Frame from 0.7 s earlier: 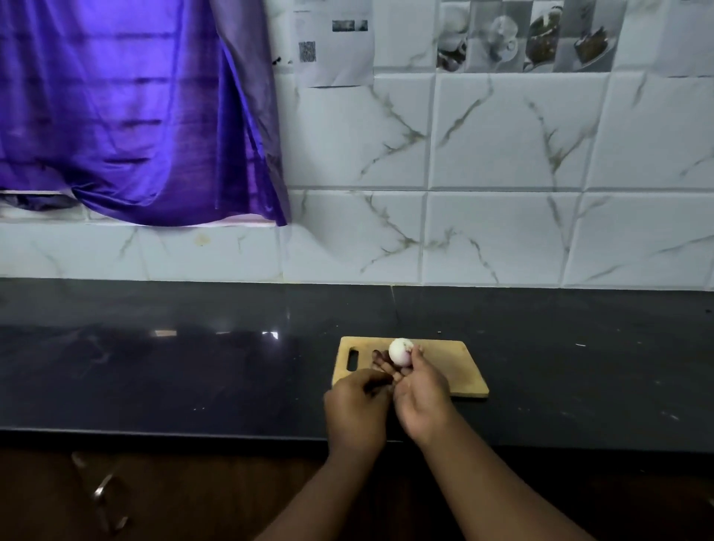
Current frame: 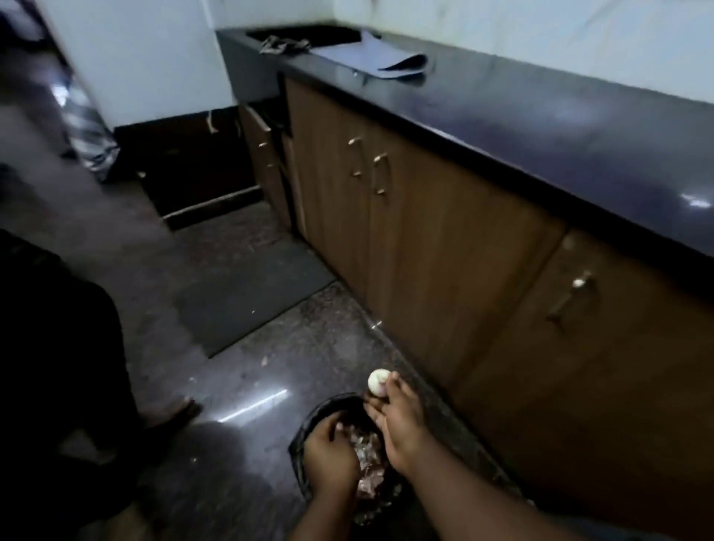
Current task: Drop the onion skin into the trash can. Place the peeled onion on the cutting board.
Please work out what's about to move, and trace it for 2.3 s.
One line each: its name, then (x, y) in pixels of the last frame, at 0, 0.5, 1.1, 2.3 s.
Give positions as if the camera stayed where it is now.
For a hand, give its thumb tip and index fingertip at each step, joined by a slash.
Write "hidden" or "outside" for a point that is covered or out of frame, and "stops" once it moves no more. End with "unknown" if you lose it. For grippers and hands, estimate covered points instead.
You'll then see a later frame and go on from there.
peeled white onion: (379, 383) (488, 351) outside outside
left hand: (342, 431)/(354, 415) (474, 370)/(477, 342) outside outside
right hand: (388, 376)/(374, 377) (496, 345)/(484, 348) outside outside

